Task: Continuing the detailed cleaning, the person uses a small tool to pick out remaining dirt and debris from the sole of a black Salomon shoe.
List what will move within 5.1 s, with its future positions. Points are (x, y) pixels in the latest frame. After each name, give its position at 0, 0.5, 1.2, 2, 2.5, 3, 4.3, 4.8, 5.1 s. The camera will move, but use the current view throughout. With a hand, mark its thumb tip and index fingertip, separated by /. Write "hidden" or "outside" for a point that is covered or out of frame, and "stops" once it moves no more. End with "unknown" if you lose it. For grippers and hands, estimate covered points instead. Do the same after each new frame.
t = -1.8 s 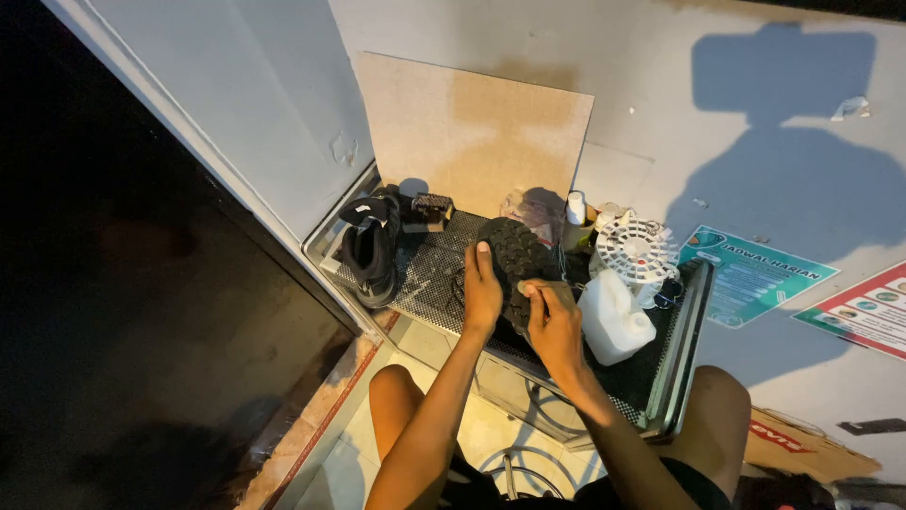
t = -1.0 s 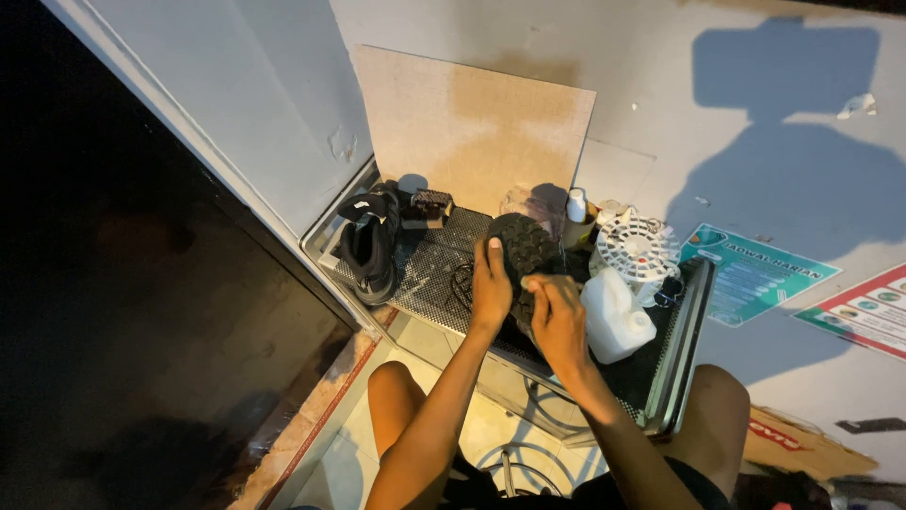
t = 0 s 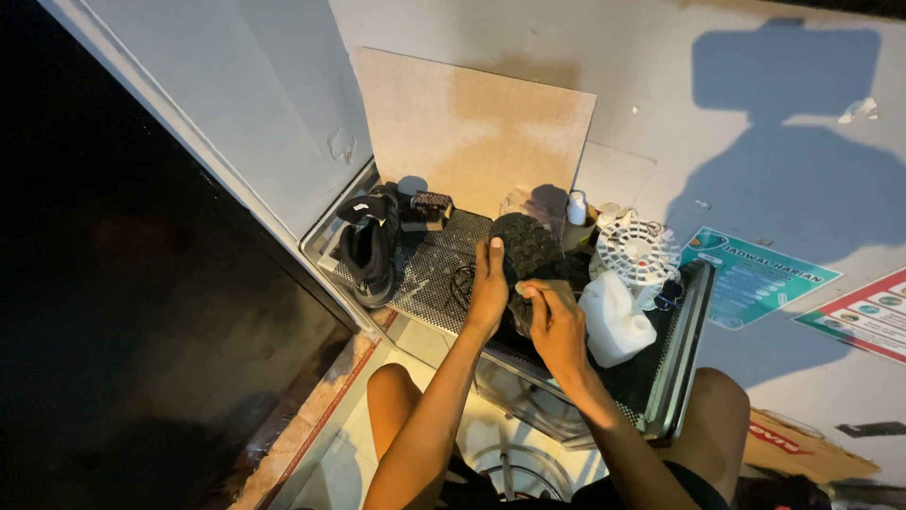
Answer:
right hand: (530, 286)/(522, 288) (533, 293)/(534, 289) (538, 294)/(522, 279) (535, 291)/(528, 287) (536, 291)/(519, 289) (529, 290)/(524, 297) (536, 286)/(525, 287) (544, 299)/(535, 296) (541, 292)/(535, 295)

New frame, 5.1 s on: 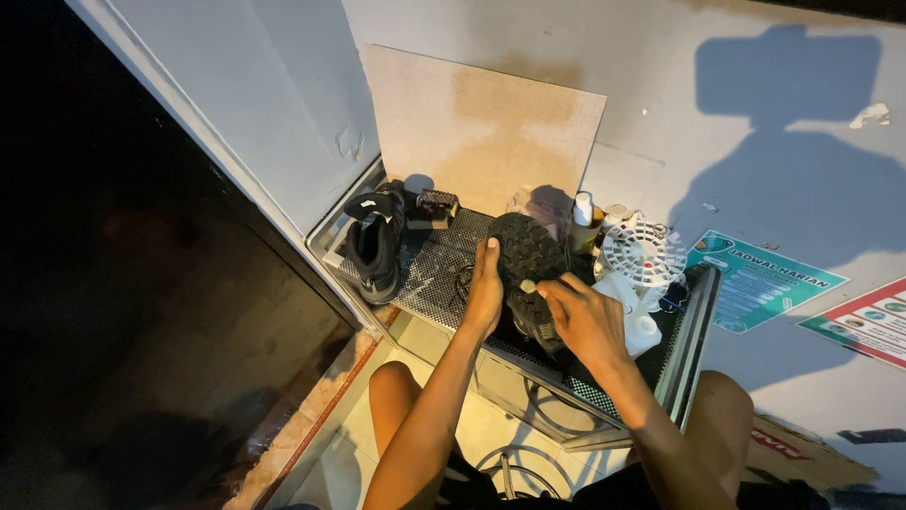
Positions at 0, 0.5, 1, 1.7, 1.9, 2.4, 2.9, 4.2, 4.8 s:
small round-headed pick tool: (531, 288) (522, 286) (532, 290) (552, 279) (552, 279) (559, 279) (552, 278) (537, 295) (553, 278)
left hand: (489, 243)/(490, 240) (494, 241)/(490, 240) (493, 238)/(489, 237) (494, 242)/(495, 239) (489, 242)/(488, 241) (490, 247)/(487, 244) (488, 248)/(484, 247) (487, 248)/(486, 245) (508, 246)/(489, 236)
right hand: (546, 292)/(539, 295) (531, 296)/(526, 290) (543, 301)/(539, 299) (566, 285)/(559, 285) (562, 288)/(557, 285) (570, 286)/(567, 284) (563, 287)/(557, 285) (550, 303)/(541, 301) (563, 290)/(556, 285)

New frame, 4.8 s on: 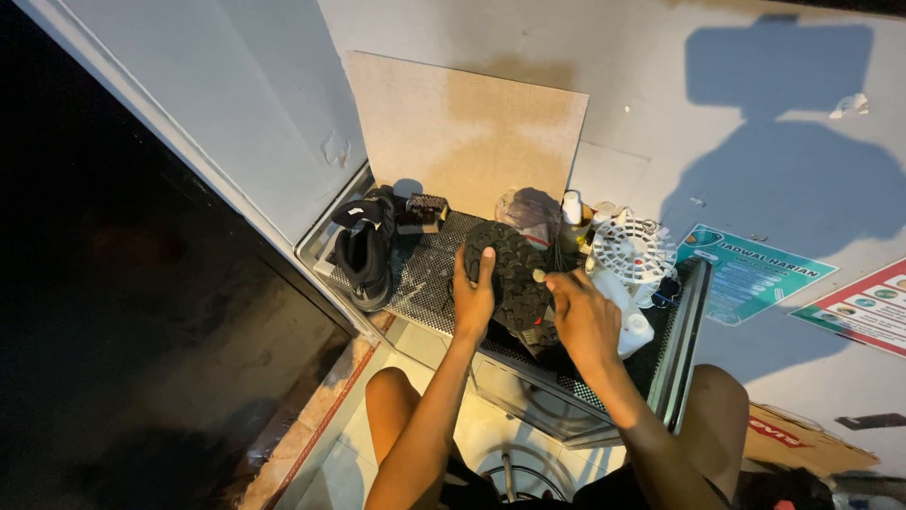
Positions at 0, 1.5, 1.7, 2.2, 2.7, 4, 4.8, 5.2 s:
right hand: (552, 288)/(546, 284) (555, 284)/(550, 280) (556, 293)/(549, 288) (555, 277)/(549, 271) (556, 269)/(551, 263) (558, 275)/(550, 269) (554, 279)/(547, 277) (549, 281)/(539, 275)

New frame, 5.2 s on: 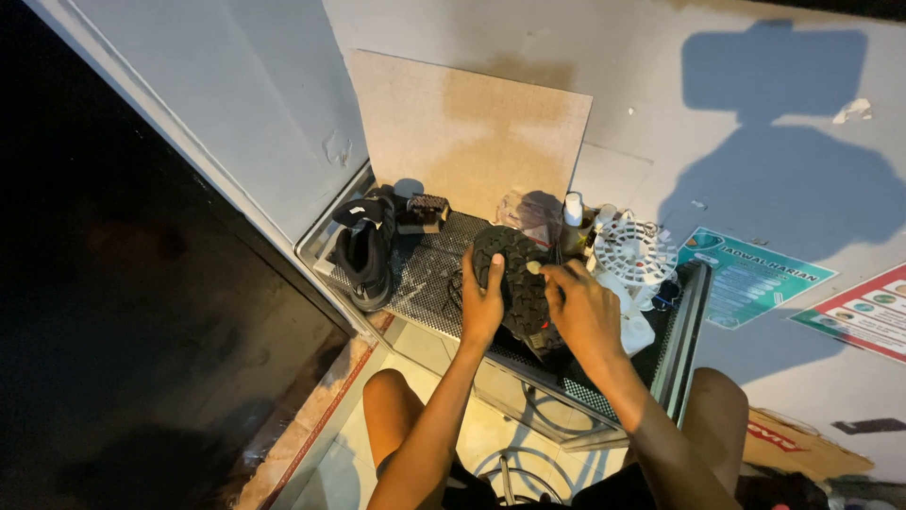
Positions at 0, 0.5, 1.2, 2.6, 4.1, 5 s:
small round-headed pick tool: (537, 268) (529, 271) (527, 268) (523, 281) (560, 296) (552, 273)
left hand: (501, 252)/(482, 241) (502, 253)/(485, 241) (499, 251)/(482, 240) (497, 253)/(480, 243) (470, 254)/(461, 262) (491, 256)/(461, 260)
right hand: (551, 284)/(540, 277) (547, 276)/(535, 275) (541, 267)/(532, 264) (540, 291)/(530, 286) (584, 296)/(568, 287) (567, 280)/(552, 275)

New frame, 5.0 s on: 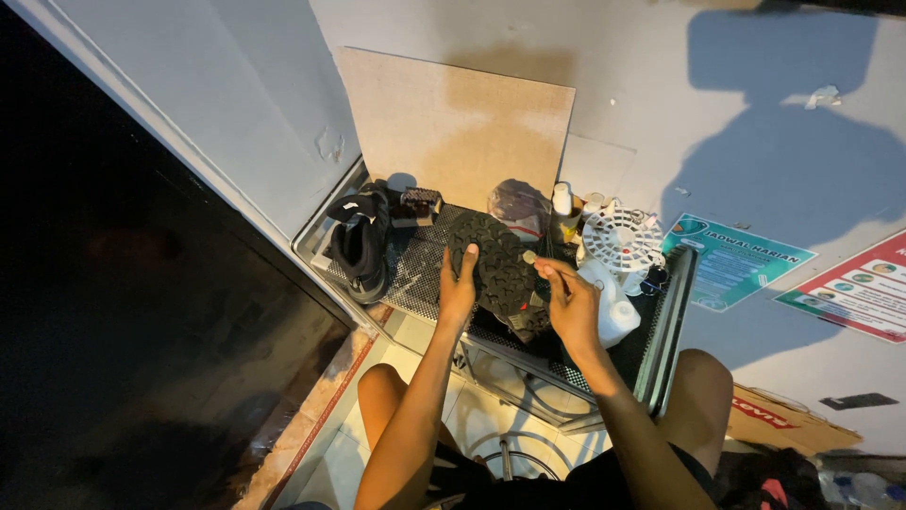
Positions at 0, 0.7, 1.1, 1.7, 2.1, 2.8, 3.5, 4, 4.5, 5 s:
left hand: (474, 245)/(448, 250) (481, 243)/(456, 245) (485, 240)/(458, 243) (484, 245)/(457, 247) (486, 243)/(458, 245) (488, 247)/(460, 249) (488, 247)/(461, 248) (490, 249)/(465, 246) (497, 245)/(478, 240) (487, 248)/(461, 250)
right hand: (548, 266)/(534, 262) (545, 263)/(534, 266) (546, 266)/(532, 267) (550, 265)/(539, 270) (560, 267)/(547, 265) (548, 266)/(536, 270) (555, 261)/(546, 263) (539, 273)/(527, 270) (539, 268)/(528, 269) (536, 273)/(523, 278)

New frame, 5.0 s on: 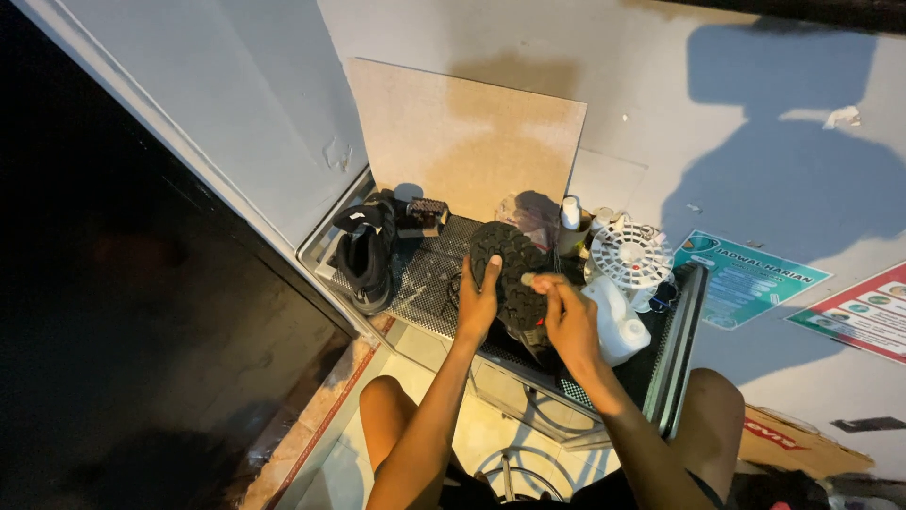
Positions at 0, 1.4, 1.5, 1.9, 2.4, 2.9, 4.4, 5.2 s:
small round-headed pick tool: (531, 280) (519, 286) (514, 292) (511, 291) (507, 290) (507, 288) (502, 301) (514, 288)
left hand: (496, 256)/(469, 257) (503, 242)/(480, 245) (498, 237)/(478, 242) (502, 246)/(504, 243) (501, 246)/(503, 244) (503, 245)/(501, 238) (496, 244)/(494, 244) (487, 240)/(506, 246)
right hand: (546, 281)/(532, 286) (533, 292)/(520, 291) (530, 298)/(518, 296) (523, 292)/(511, 292) (521, 296)/(507, 296) (520, 293)/(507, 292) (515, 303)/(505, 308) (534, 294)/(521, 299)

